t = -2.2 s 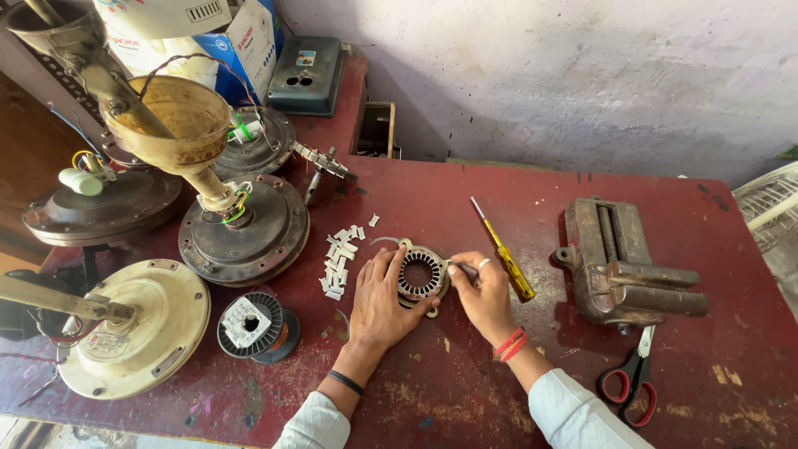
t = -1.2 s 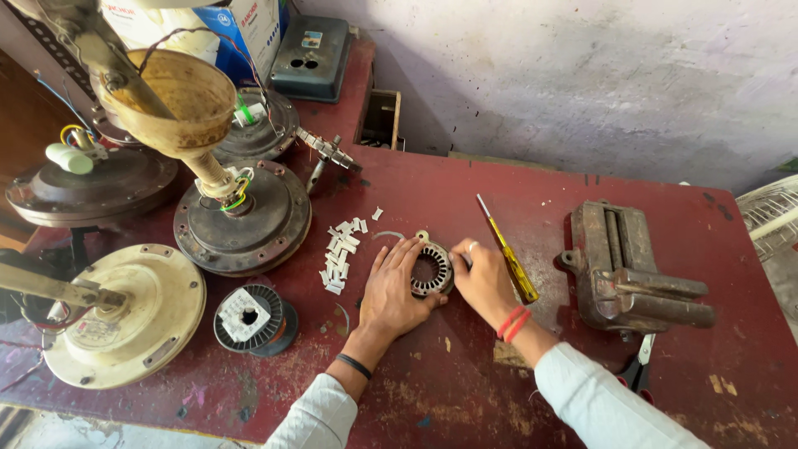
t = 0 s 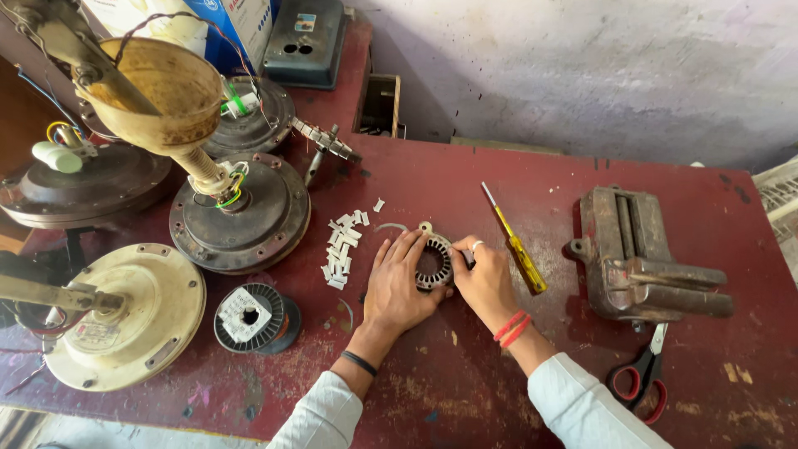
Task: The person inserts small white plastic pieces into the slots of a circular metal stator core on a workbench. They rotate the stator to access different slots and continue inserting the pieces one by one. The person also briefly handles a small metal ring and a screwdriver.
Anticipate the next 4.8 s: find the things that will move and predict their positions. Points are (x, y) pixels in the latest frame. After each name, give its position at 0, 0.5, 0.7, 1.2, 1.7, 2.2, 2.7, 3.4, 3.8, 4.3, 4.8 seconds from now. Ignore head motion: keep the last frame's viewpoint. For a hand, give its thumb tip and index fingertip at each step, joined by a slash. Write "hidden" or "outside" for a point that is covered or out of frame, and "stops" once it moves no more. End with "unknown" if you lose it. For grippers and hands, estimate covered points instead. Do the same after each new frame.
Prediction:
small dark sandpaper piece: (465, 257) (467, 278) (465, 265) (467, 266) (466, 267) (468, 264) (483, 269) (460, 267) (454, 255) (466, 272) (470, 282)

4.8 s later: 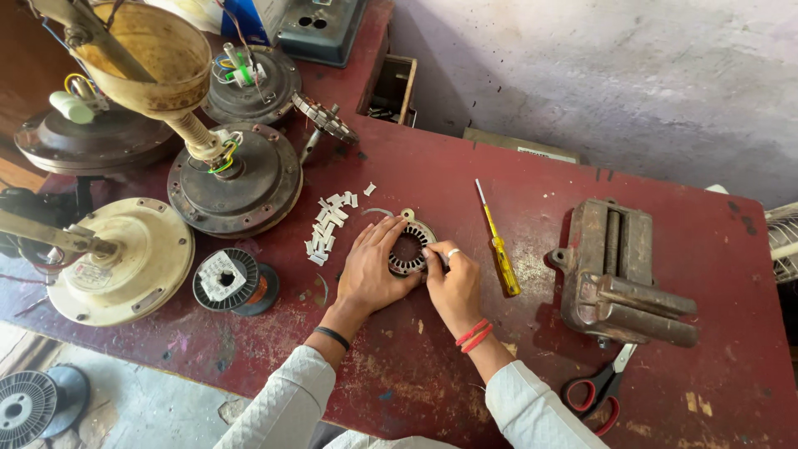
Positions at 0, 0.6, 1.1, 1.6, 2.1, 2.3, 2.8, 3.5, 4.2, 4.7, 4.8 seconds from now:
small dark sandpaper piece: (441, 263) (436, 250) (432, 246) (458, 264) (458, 266) (424, 271) (399, 288) (401, 280) (402, 272) hidden hidden
left hand: (418, 275)/(403, 219) (415, 267)/(394, 210) (412, 260)/(388, 204) (407, 258)/(378, 198) (397, 234)/(404, 208) (405, 230)/(417, 211) (422, 225)/(435, 209) (420, 236)/(433, 217) stops
right hand: (428, 249)/(430, 247) (420, 239)/(424, 236) (417, 239)/(419, 237) (445, 260)/(454, 251) (445, 271)/(453, 256) (423, 280)/(427, 267) (384, 286)/(398, 258) (385, 271)/(395, 263) (391, 275)/(406, 260) (397, 272)/(404, 272) (395, 271)/(401, 272)

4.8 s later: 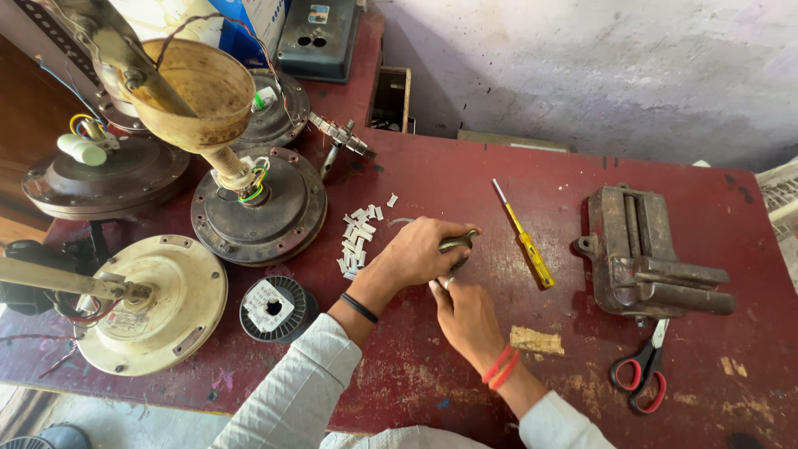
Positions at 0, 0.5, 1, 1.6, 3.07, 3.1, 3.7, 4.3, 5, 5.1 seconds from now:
round slotted metal stator core: (454, 249) (456, 255) (453, 256) (449, 257) (444, 244) (445, 246) (444, 242) (440, 239) stops
left hand: (466, 253)/(477, 231) (465, 257)/(475, 234) (466, 257)/(475, 234) (459, 257)/(454, 231) (429, 268)/(421, 252) (428, 267)/(422, 250) (423, 267)/(414, 252) (422, 270)/(409, 254) stops
right hand: (436, 285)/(440, 286) (435, 290)/(441, 290) (441, 300)/(442, 291) (432, 293)/(439, 281) (439, 274)/(439, 253) (439, 274)/(439, 253) (440, 269)/(436, 247) (431, 275)/(433, 251) (437, 260)/(430, 247) (446, 264)/(440, 252)

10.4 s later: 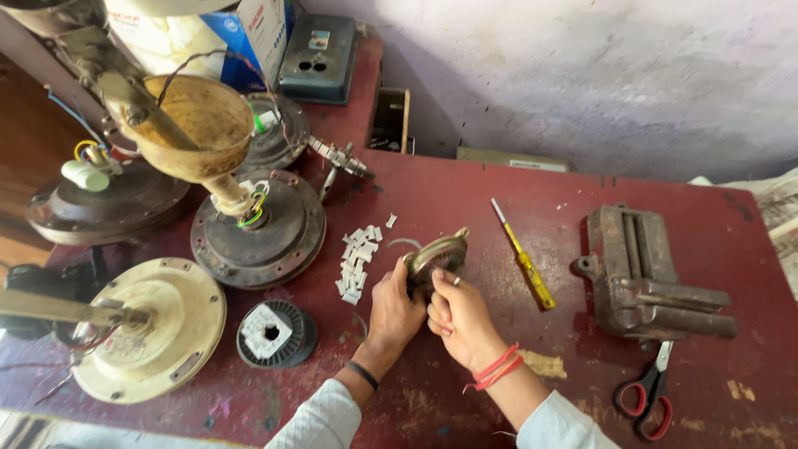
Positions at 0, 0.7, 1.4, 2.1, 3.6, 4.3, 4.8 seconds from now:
round slotted metal stator core: (436, 258) (431, 260) (431, 261) (432, 262) (423, 262) stops
left hand: (418, 287)/(413, 265) (418, 286)/(411, 268) (412, 289)/(410, 272) (417, 288)/(410, 271) (416, 285)/(407, 261) (408, 290)/(394, 288) (407, 292)/(393, 289)
right hand: (429, 285)/(424, 274) (449, 296)/(437, 270) (434, 283)/(427, 277) (445, 299)/(433, 275) (437, 299)/(432, 276) stops

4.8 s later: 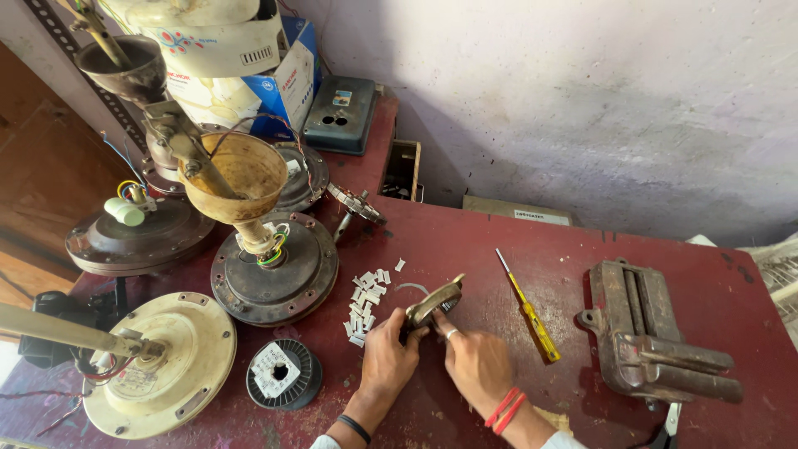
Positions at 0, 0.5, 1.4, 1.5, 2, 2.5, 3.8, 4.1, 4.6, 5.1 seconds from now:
round slotted metal stator core: (435, 303) (435, 304) (435, 305) (437, 305) (435, 300) (434, 283) (433, 257) (433, 264) (435, 268) (436, 270)
left hand: (422, 329)/(408, 324) (421, 328)/(407, 324) (419, 327)/(408, 322) (415, 329)/(409, 321) (416, 327)/(410, 321) (418, 305)/(410, 298) (426, 280)/(414, 275) (426, 289)/(415, 282) stops
right hand: (452, 339)/(442, 314) (446, 334)/(440, 310) (438, 334)/(436, 313) (433, 327)/(431, 313) (432, 319)/(421, 321) (438, 304)/(434, 287) (447, 282)/(438, 270) (438, 284)/(433, 274) stops

